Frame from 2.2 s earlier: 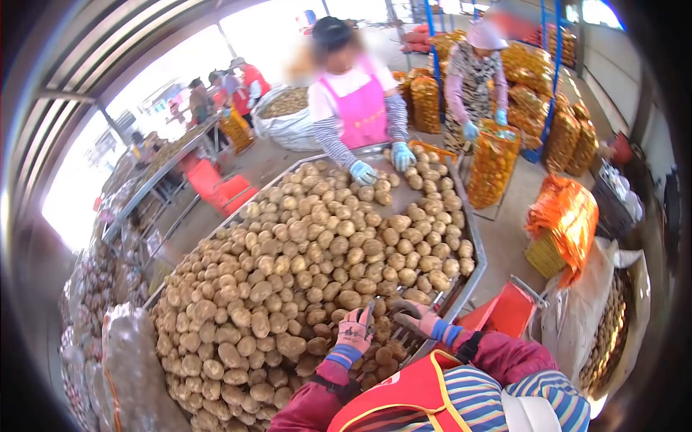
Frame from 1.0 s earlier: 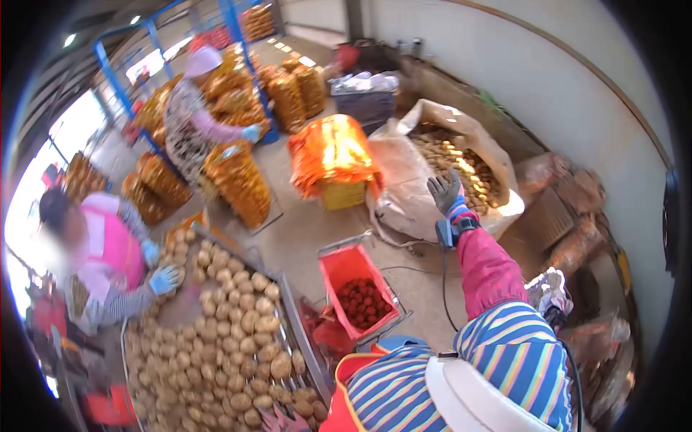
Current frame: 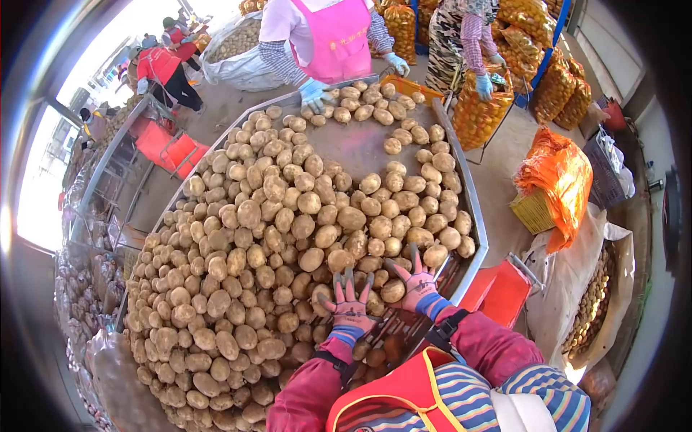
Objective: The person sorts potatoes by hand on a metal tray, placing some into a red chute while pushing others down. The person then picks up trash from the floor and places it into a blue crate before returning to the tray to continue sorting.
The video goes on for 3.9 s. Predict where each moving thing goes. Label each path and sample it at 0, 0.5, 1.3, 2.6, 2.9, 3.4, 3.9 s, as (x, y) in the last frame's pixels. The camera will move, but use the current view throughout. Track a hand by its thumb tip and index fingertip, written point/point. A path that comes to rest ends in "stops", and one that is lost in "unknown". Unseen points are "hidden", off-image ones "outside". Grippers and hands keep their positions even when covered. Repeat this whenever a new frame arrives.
left hand: (378, 321)/(365, 282) (376, 237)/(376, 200) (336, 296)/(313, 272) (324, 425)/(286, 418) (309, 420)/(270, 426) (361, 395)/(334, 376) (318, 415)/(280, 415)
right hand: (391, 306)/(393, 263) (387, 220)/(382, 183) (405, 231)/(417, 204) (348, 355)/(326, 342) (326, 417)/(296, 418) (363, 364)/(336, 355) (375, 351)/(350, 335)

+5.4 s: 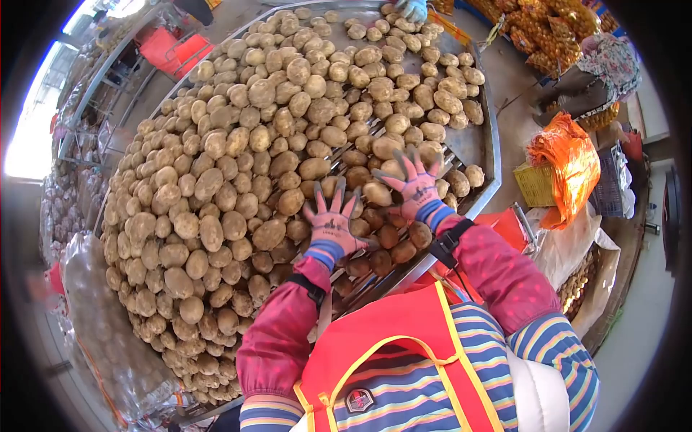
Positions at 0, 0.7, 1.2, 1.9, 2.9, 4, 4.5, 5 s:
left hand: (366, 246)/(354, 191) (345, 198)/(349, 159) (318, 171)/(320, 134) (216, 290)/(214, 242) (185, 213)/(188, 188) (338, 226)/(346, 210) (359, 272)/(356, 227) (383, 189)/(387, 143)
right hand: (390, 211)/(379, 174) (390, 119)/(388, 96) (347, 262)/(332, 238) (280, 340)/(286, 340) (272, 326)/(283, 320) (281, 303)/(298, 321) (416, 262)/(418, 231) (407, 175)/(405, 137)

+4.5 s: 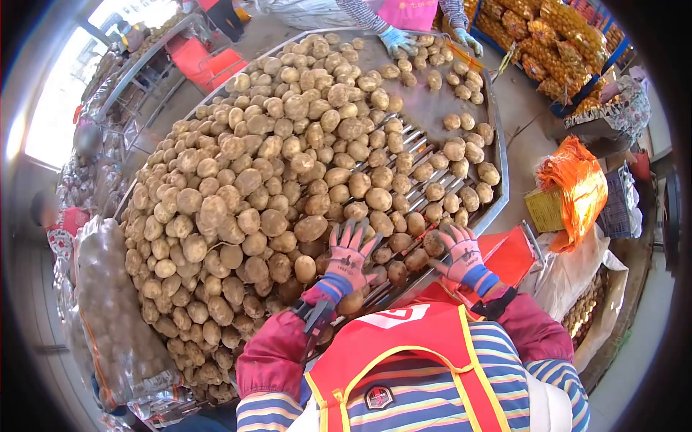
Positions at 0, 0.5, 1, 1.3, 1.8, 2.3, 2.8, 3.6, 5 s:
left hand: (376, 275)/(375, 233) (401, 201)/(406, 159) (420, 134)/(415, 103) (405, 205)/(407, 169) (371, 295)/(382, 280) (356, 276)/(346, 244) (376, 299)/(380, 268) (368, 303)/(365, 274) (410, 247)/(409, 226)
right hand: (429, 266)/(432, 238) (423, 189)/(422, 155) (432, 139)/(429, 113) (445, 191)/(442, 159) (414, 234)/(397, 208) (417, 220)/(406, 191) (435, 239)/(426, 222) (399, 206)/(387, 187) (484, 236)/(456, 233)

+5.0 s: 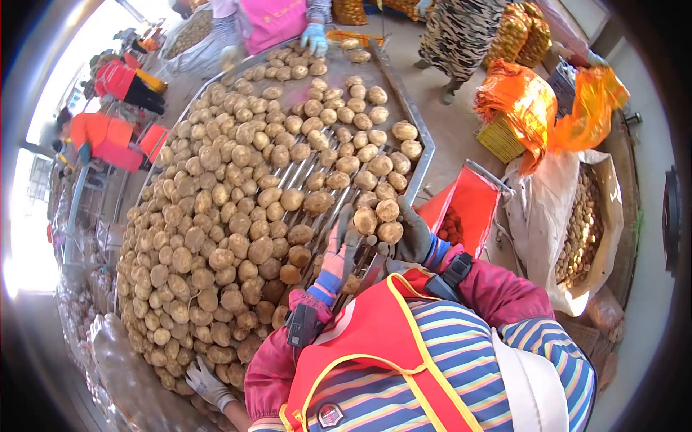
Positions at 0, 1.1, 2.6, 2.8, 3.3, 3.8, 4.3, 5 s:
handful of potatoes: (379, 221) (603, 226) hidden hidden hidden hidden hidden hidden
handful of small potatoes: hidden hidden hidden hidden (313, 170) (329, 166) (508, 180) hidden
left hand: (342, 237)/(337, 218) (326, 295)/(305, 264) (344, 243)/(327, 208) (341, 264)/(322, 229) (334, 280)/(316, 251) (333, 279)/(316, 251) (327, 281)/(309, 251) (331, 277)/(314, 248)
right hand: (404, 196)/(372, 206) (602, 244)/(594, 235) (370, 151)/(370, 127) (343, 152)/(340, 131) (323, 179)/(310, 161) (320, 155)/(314, 152) (528, 166)/(520, 173) (354, 177)/(352, 160)

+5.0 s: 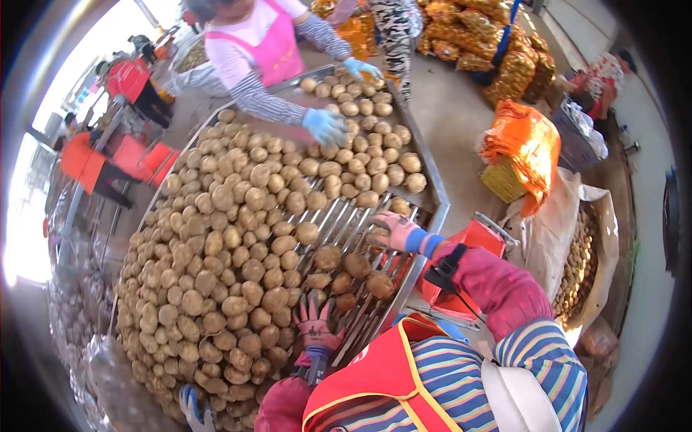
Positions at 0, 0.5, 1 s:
brown potato: (368, 200) (346, 194) (389, 221)
right hand: (373, 236)/(372, 217) (350, 197)/(349, 188) (401, 227)/(389, 210)

